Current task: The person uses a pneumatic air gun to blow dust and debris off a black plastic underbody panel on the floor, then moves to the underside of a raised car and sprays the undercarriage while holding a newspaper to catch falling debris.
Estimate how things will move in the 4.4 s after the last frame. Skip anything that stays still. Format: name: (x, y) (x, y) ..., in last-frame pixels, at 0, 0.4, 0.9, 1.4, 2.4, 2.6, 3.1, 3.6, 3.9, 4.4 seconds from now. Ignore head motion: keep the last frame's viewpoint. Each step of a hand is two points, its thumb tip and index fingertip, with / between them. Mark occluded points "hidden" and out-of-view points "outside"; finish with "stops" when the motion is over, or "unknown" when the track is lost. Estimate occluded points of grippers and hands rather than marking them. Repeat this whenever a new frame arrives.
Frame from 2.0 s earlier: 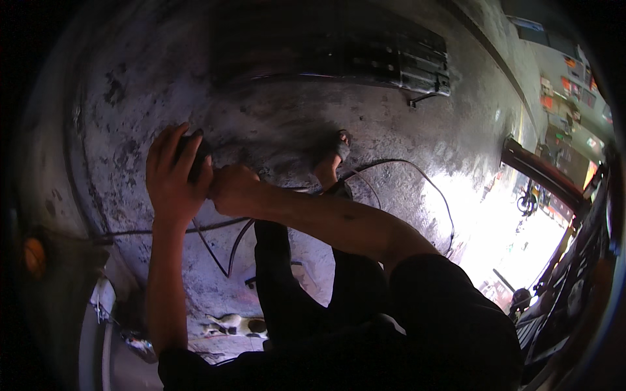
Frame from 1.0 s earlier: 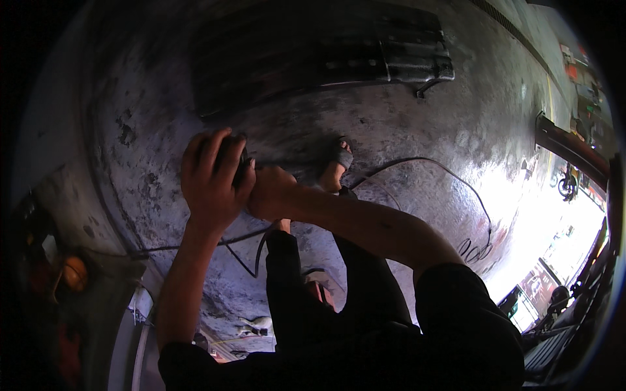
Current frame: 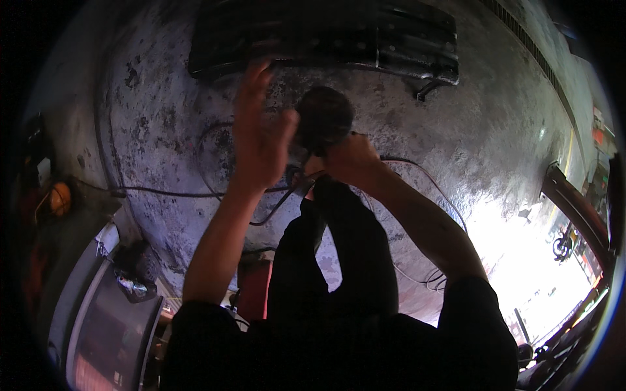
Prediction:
air spray gun with black cup: (322, 123) (379, 149) (425, 128) (447, 120) (465, 99) (441, 97) (411, 88) (423, 84) (362, 70) (376, 43)
long dark red air hose: (284, 198) (284, 198) (284, 198) (284, 198) (284, 198) (284, 198) (284, 198) (284, 198) (284, 198) (330, 151)
left hand: (292, 115)/(282, 78) (347, 143)/(348, 154) (389, 129)/(393, 132) (411, 120)/(408, 123) (315, 159)/(310, 148) (271, 189)/(265, 184) (270, 178)/(263, 170) (265, 179)/(261, 168) (261, 179)/(258, 168) (288, 166)/(292, 174)
right hand: (325, 162)/(325, 151) (374, 180)/(369, 169) (410, 158)/(403, 136) (429, 148)/(425, 125) (432, 124)/(435, 102) (401, 124)/(408, 101) (372, 117)/(373, 93) (384, 107)/(386, 86) (323, 103)/(328, 81) (342, 77)/(342, 58)

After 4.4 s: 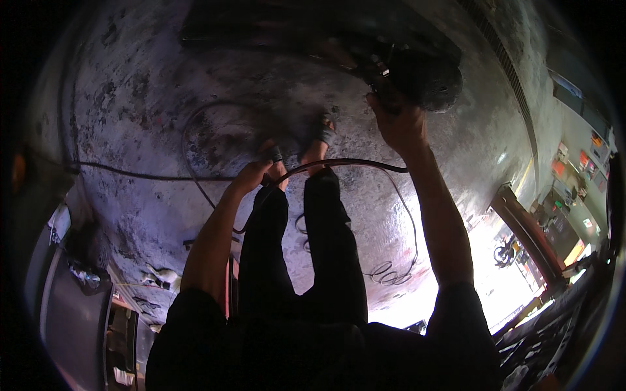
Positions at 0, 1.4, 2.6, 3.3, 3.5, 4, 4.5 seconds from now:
air spray gun with black cup: (415, 79) (451, 91) (450, 59) (496, 92) (491, 83) (436, 42) (445, 61)
long dark red air hose: (331, 161) (342, 157) (343, 143) (370, 146) (367, 142) (333, 138) (335, 143)
left hand: (270, 161)/(271, 169) (281, 163)/(282, 159) (285, 155)/(287, 148) (324, 139)/(313, 146) (318, 137)/(310, 143) (258, 147)/(264, 141) (257, 137)/(262, 136)
right hand: (370, 98)/(376, 79) (416, 104)/(420, 90) (413, 68)/(414, 52) (467, 88)/(471, 73) (463, 81)/(464, 68) (394, 50)/(400, 39) (401, 64)/(408, 51)

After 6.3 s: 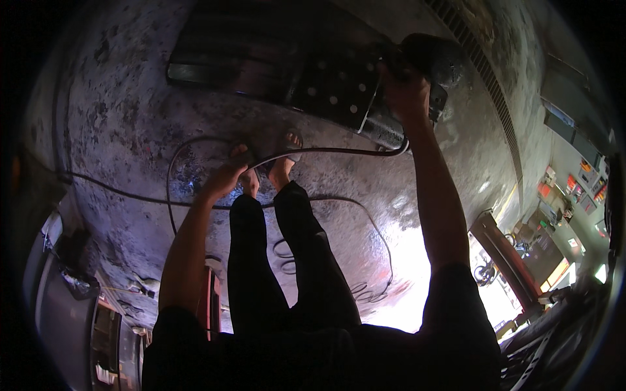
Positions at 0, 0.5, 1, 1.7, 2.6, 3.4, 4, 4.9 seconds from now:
air spray gun with black cup: (423, 59) (433, 35) outside outside (389, 47) (364, 134) (433, 230) (479, 201)
long dark red air hose: (323, 150) (330, 140) (313, 130) (277, 121) (294, 159) (273, 186) (332, 223) (386, 201)
left hand: (244, 168)/(248, 160) (249, 167)/(257, 159) (235, 172)/(236, 173) (211, 192)/(219, 180) (218, 187)/(227, 180) (206, 201)/(207, 206) (289, 214)/(281, 213) (333, 209)/(333, 203)
right hand: (381, 69)/(392, 58) (383, 42)/(396, 32) (336, 15)/(361, 11) (234, 2)/outside (328, 58)/(355, 50) (319, 160)/(333, 133) (412, 230)/(418, 218) (462, 204)/(469, 195)

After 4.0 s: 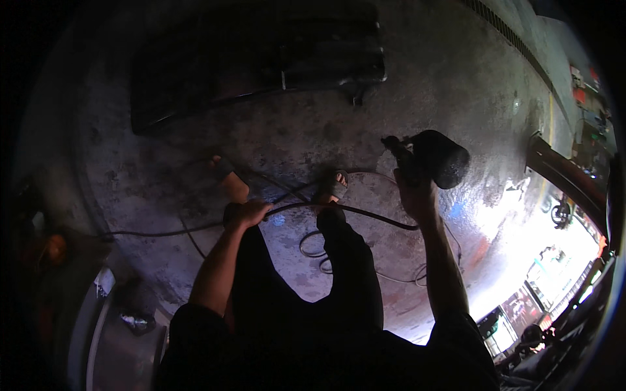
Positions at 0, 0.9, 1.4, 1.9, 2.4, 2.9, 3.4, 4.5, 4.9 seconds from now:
air spray gun with black cup: (430, 158) (492, 102) (466, 115) (487, 90) (486, 46) outside (437, 10) (450, 25) (442, 19)
long dark red air hose: (328, 204) (395, 160) (389, 173) (436, 160) (431, 119) (422, 80) (424, 90) (423, 98) (424, 93)
left hand: (271, 208)/(266, 210) (327, 189)/(327, 182) (341, 217)/(339, 216) (407, 216)/(407, 218) (415, 174)/(419, 178) (432, 143)/(432, 143) (444, 151)/(443, 150) stops
right hand: (398, 171)/(400, 151) (471, 115)/(473, 98) (457, 138)/(453, 118) (484, 115)/(478, 99) (481, 66)/(475, 50) (448, 20)/(437, 7) (446, 38)/(434, 25) (452, 50)/(443, 37) (443, 46)/(432, 31)

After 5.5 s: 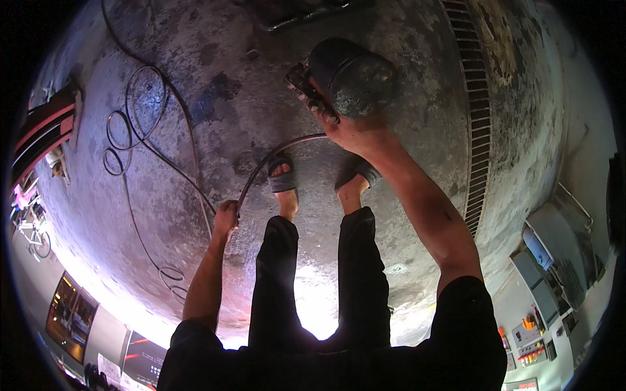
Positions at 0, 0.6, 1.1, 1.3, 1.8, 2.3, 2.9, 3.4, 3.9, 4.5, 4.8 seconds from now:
air spray gun with black cup: (344, 80) (482, 59) (462, 39) (470, 20) (456, 20) (450, 2) (452, 13) outside outside outside outside
long dark red air hose: (274, 152) (390, 132) (367, 111) (381, 102) (384, 107) (398, 100) (420, 108) (424, 64) (431, 62) (435, 69) (435, 30)
left hand: (233, 203)/(241, 206) (344, 194)/(342, 191) (327, 149)/(328, 154) (351, 147)/(351, 152) (364, 156)/(365, 161) (393, 155)/(393, 159) (426, 158)/(425, 159) (442, 124)/(438, 124) (447, 120)/(446, 120) (435, 131)/(431, 130) (452, 99)/(447, 101)
right hand: (320, 110)/(319, 89) (455, 81)/(460, 56) (455, 60)/(452, 42) (458, 41)/(455, 26) (453, 43)/(447, 24) (450, 27)/(441, 10) (464, 33)/(454, 22) outside outside outside outside

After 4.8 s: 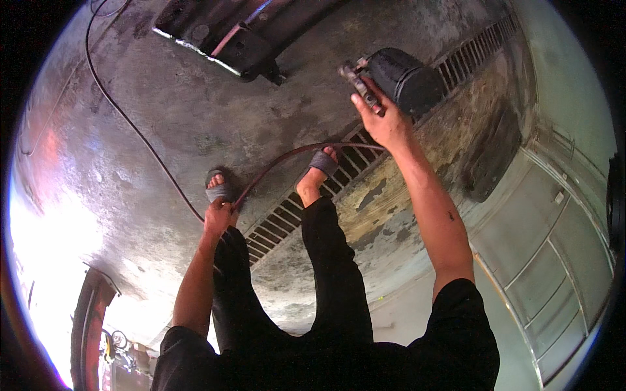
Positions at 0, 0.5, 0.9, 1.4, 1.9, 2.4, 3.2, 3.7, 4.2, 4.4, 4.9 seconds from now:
air spray gun with black cup: (396, 81) (427, 37) (381, 72) (346, 65) (420, 12) (357, 24) outside outside (387, 43) (436, 58) (437, 34)
long dark red air hose: (295, 151) (322, 127) (292, 156) (280, 161) (321, 126) (297, 139) (305, 124) (311, 106) (314, 144) (345, 138) (354, 128)
left hand: (228, 204)/(228, 201) (255, 191)/(254, 192) (232, 206)/(233, 202) (230, 210)/(231, 206) (253, 192)/(252, 188) (241, 202)/(243, 198) (239, 194)/(237, 193) (260, 189)/(263, 187) (260, 202)/(260, 198) (287, 186)/(285, 183) (326, 174)/(319, 173)
right hand: (353, 100)/(361, 76) (385, 54)/(389, 36) (339, 101)/(345, 82) (309, 108)/(314, 83) (375, 30)/(380, 15) (312, 66)/(318, 42) (331, 15)/(336, 0) (311, 3)/outside (352, 83)/(351, 53) (402, 85)/(402, 63) (418, 58)/(415, 39)

